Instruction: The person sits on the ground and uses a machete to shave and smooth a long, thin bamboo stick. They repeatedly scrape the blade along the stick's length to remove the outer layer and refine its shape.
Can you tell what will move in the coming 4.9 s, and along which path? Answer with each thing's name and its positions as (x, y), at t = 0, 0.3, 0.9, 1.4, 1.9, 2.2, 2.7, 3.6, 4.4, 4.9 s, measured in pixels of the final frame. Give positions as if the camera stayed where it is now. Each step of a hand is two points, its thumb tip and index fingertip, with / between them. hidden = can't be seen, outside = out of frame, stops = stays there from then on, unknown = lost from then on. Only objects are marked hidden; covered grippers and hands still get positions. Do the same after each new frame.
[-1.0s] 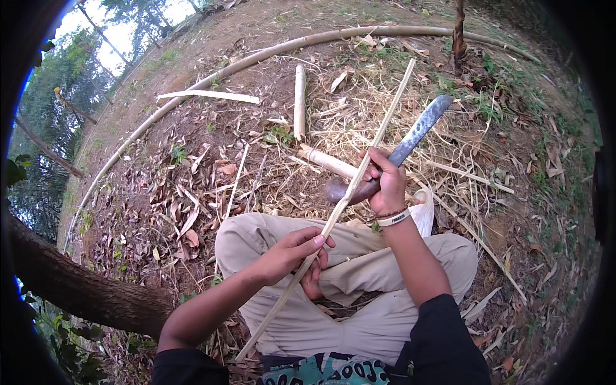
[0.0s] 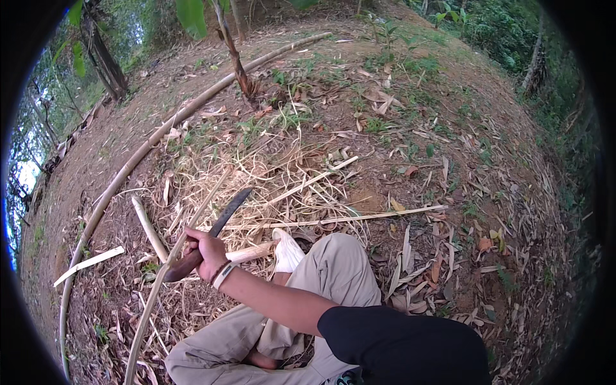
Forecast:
machete with wooden handle: (214, 231) (203, 247) (199, 248) (171, 306) (178, 283) (186, 306) (146, 288) (180, 235) (178, 210) (176, 212)
long thin bamboo stick: (166, 269) (163, 275) (136, 294) (137, 323) (154, 306) (156, 307) (103, 264) (56, 238) (71, 257) (80, 253)
right hand: (187, 228)/(187, 232) (170, 242)/(170, 248) (196, 258)/(204, 277) (201, 309)/(213, 306) (203, 299)/(218, 294) (214, 299)/(228, 296) (181, 303)/(198, 302) (204, 254)/(219, 267) (194, 232)/(200, 263) (187, 265)/(194, 271)

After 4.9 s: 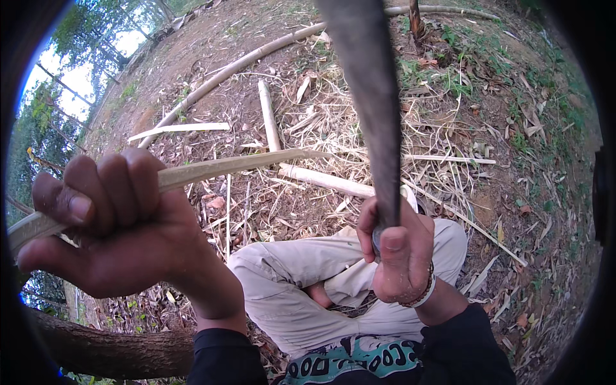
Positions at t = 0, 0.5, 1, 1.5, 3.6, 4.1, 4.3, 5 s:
machete with wooden handle: (383, 154) (368, 142) (272, 225) (299, 224) (339, 186) (350, 181) (360, 182) (355, 181)
long thin bamboo stick: (221, 167) (226, 158) (275, 220) (264, 222) (112, 131) (198, 221) (201, 228) (192, 233)
left hand: (27, 263)/(73, 226) (28, 259)/(79, 216) outside/(156, 361) outside/(158, 363) (56, 216)/(63, 195) (185, 293)/(190, 284) (198, 310)/(201, 296) (199, 272)/(195, 274)
right hand: (383, 230)/(364, 224) (374, 183)/(360, 206) (319, 245)/(326, 253) (329, 257)/(338, 260) (333, 194)/(341, 204) (344, 193)/(347, 203) (350, 192)/(353, 202) (355, 188)/(356, 198)

